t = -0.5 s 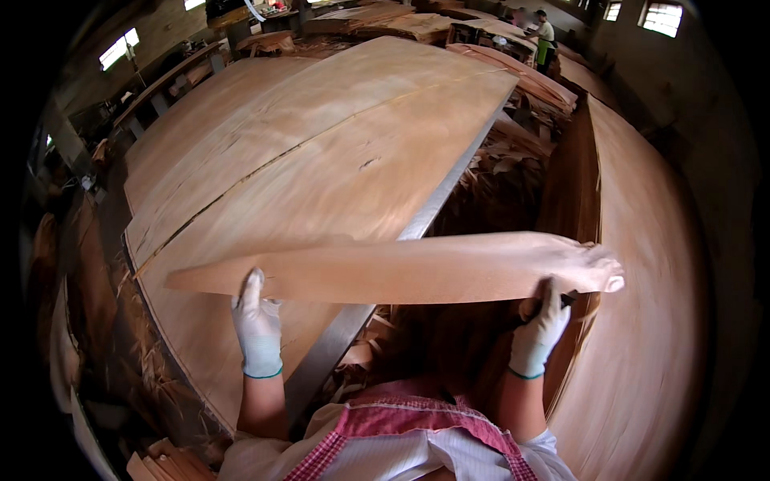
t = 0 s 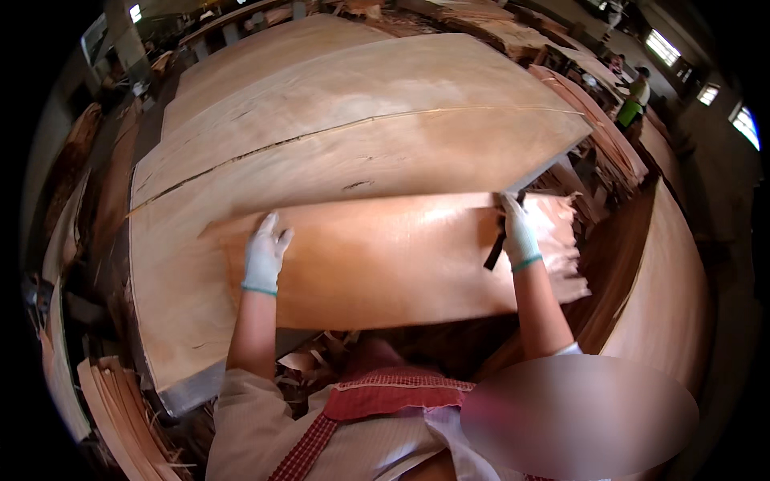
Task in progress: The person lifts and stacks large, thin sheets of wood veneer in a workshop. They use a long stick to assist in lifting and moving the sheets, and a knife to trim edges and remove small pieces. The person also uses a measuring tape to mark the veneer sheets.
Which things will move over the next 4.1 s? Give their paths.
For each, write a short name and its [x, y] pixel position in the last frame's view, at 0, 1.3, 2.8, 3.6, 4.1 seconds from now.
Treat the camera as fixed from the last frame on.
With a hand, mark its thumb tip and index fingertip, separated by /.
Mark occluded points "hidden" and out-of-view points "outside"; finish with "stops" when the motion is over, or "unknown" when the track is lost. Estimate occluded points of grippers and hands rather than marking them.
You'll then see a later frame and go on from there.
small reddish wood veneer sheet: [391, 259] [388, 148] [364, 185] [378, 166] [373, 165]
black trimming knife: [497, 245] [472, 173] [367, 175] [410, 189] [431, 143]
left hand: [271, 213]/[275, 209] [331, 205]/[325, 210] [296, 208]/[285, 201] [340, 177]/[324, 170] [342, 176]/[326, 171]
right hand: [508, 193]/[502, 200] [461, 150]/[462, 154] [375, 175]/[375, 172] [423, 188]/[422, 184] [435, 141]/[427, 139]

